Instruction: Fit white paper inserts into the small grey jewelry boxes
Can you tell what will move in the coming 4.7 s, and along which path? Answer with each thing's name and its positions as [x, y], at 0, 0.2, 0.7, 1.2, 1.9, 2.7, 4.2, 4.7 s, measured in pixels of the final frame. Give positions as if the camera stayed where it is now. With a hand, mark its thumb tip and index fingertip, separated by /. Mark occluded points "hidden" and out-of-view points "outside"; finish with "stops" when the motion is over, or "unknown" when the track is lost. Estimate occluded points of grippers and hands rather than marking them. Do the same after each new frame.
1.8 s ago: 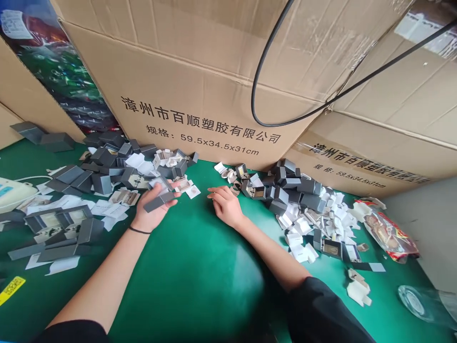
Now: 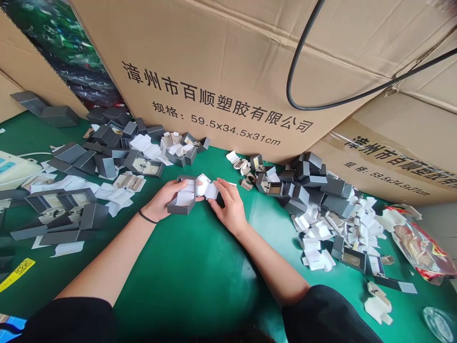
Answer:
grey hinged jewelry box: [184, 197] [184, 198] [188, 204] [191, 202] [186, 198] [202, 193] stops
folded white paper insert: [207, 188] [206, 189] [208, 192] [209, 192] [209, 190] [220, 183] [207, 192] [207, 191]
left hand: [190, 181]/[200, 180] [191, 181]/[203, 182] [197, 189]/[206, 188] [198, 189]/[207, 187] [193, 185]/[201, 182] [206, 202]/[202, 181] [207, 205]/[207, 177] [206, 202]/[206, 175]
right hand: [211, 200]/[212, 182] [211, 200]/[212, 183] [214, 200]/[211, 182] [210, 200]/[210, 182] [212, 200]/[212, 186] [220, 191]/[223, 179] [208, 207]/[209, 198] [210, 204]/[209, 194]

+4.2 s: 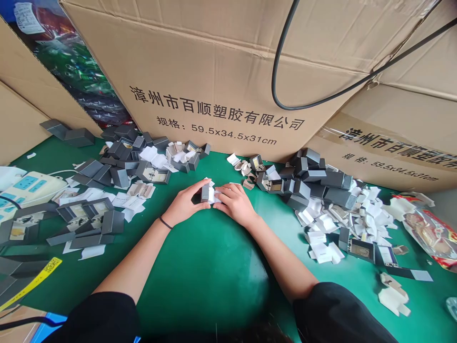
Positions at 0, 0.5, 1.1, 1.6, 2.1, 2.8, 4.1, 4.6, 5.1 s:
grey hinged jewelry box: [205, 195] [205, 194] [205, 194] [205, 196] [204, 195] [203, 197] [204, 197] [216, 202] [223, 201]
folded white paper insert: [211, 194] [212, 193] [214, 198] [213, 202] hidden hidden [211, 203] [217, 203] [223, 204]
left hand: [212, 205]/[210, 180] [211, 202]/[209, 178] [211, 205]/[210, 178] [211, 206]/[211, 180] [212, 205]/[210, 178] [209, 208]/[212, 181] [210, 207]/[211, 181] [210, 200]/[217, 186] [223, 200]/[225, 196]
right hand: [213, 207]/[213, 199] [215, 204]/[213, 196] [214, 204]/[210, 199] [211, 207]/[210, 203] [211, 206]/[211, 205] [207, 209]/[209, 209] [215, 218]/[206, 208] [225, 200]/[218, 199] [226, 200]/[224, 200]

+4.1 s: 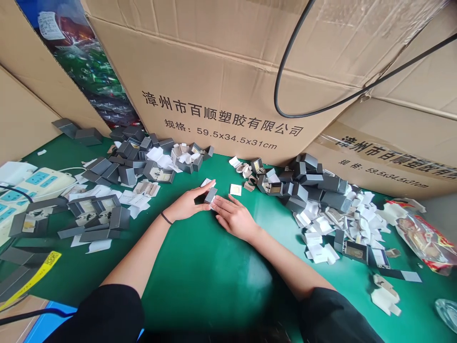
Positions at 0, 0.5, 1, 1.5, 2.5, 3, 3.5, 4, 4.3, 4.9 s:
grey hinged jewelry box: [207, 197] [218, 201] [224, 201] [224, 202] [228, 206] [228, 205] [229, 198] [227, 217] [226, 211] [239, 187]
folded white paper insert: [214, 203] [219, 203] [225, 204] [225, 206] [228, 209] [227, 208] hidden hidden hidden [252, 194]
left hand: [212, 207]/[214, 182] [213, 200]/[219, 187] [225, 200]/[227, 197] [225, 201]/[225, 199] [226, 203]/[227, 208] [227, 205]/[228, 204] [226, 208]/[223, 193] [224, 220]/[228, 206] [225, 216]/[226, 198] [243, 198]/[235, 173]
right hand: [217, 217]/[208, 208] [228, 200]/[220, 199] [228, 200]/[226, 200] [229, 201]/[228, 205] [233, 199]/[238, 207] [230, 201]/[232, 196] [233, 202]/[235, 203] [230, 213]/[227, 211] [228, 212]/[232, 209] [250, 198]/[245, 182]

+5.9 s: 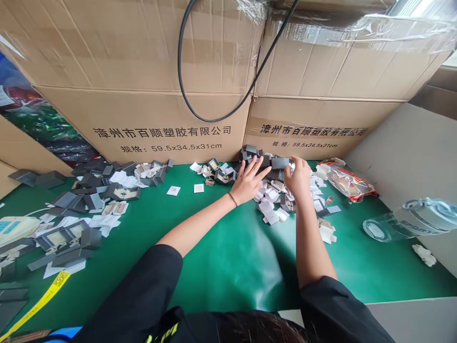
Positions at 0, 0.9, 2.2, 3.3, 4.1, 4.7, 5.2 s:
small grey hinged jewelry box: [159, 176] hidden [155, 197] [162, 195] [165, 194] [174, 197] [176, 197]
folded white paper insert: [196, 168] [196, 168] [193, 170] [180, 194] [186, 194] [182, 197] [178, 201]
left hand: [259, 180]/[270, 169] [161, 183]/[158, 176] [148, 196]/[160, 195] [151, 192]/[168, 187] [157, 191]/[169, 189] [167, 194]/[172, 188] [168, 195]/[174, 189]
right hand: [287, 168]/[287, 160] [213, 201]/[215, 210] [191, 170]/[193, 171] [182, 188]/[178, 190] [186, 189]/[185, 190] [182, 192]/[183, 193] [180, 197]/[178, 198]

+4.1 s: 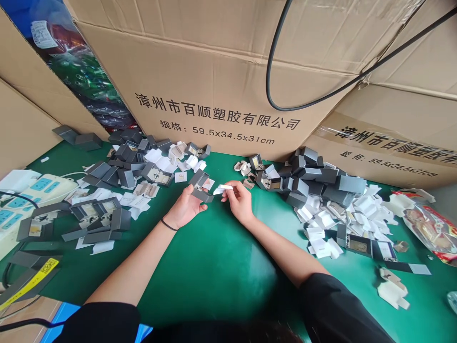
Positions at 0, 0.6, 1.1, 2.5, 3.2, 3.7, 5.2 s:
small grey hinged jewelry box: [202, 187] [210, 192] [212, 193] [209, 195] [209, 195] [207, 193] [204, 194]
folded white paper insert: [222, 190] [218, 193] [213, 196] [207, 195] stops
left hand: [196, 183]/[207, 182] [205, 188]/[210, 182] [206, 189]/[212, 183] [212, 198]/[212, 187] [210, 197]/[211, 185] [205, 194]/[211, 184] [208, 188]/[208, 186]
right hand: [228, 188]/[225, 187] [223, 191]/[222, 191] [218, 195]/[216, 195] [214, 200]/[208, 191] [212, 199]/[207, 191] [205, 209]/[207, 200] [204, 216]/[203, 202]

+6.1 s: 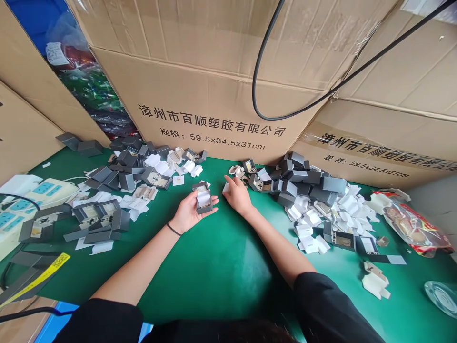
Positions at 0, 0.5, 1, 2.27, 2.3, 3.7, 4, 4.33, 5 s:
small grey hinged jewelry box: [204, 198] [200, 194] [201, 197] [214, 198] [214, 198] [215, 200] [217, 200] [212, 210] [201, 201]
folded white paper insert: [204, 199] [200, 194] [201, 198] [212, 200] [212, 200] [213, 204] [214, 203] [211, 214] [202, 203]
flat white square card: [226, 189] [214, 189] [211, 190] hidden hidden [215, 194] [215, 195] hidden hidden
left hand: [198, 190]/[210, 191] [192, 185]/[206, 184] [198, 189]/[208, 187] [207, 196]/[213, 194] [207, 196]/[213, 194] [208, 197]/[216, 194] [209, 197]/[216, 193] [212, 204]/[213, 196] [202, 195]/[199, 190]
right hand: [226, 192]/[224, 178] [222, 191]/[214, 190] [217, 191]/[215, 188] [219, 190]/[216, 191] [219, 190]/[216, 191] [219, 190]/[218, 186] [219, 190]/[218, 189] [213, 199]/[207, 194] [238, 170]/[234, 171]

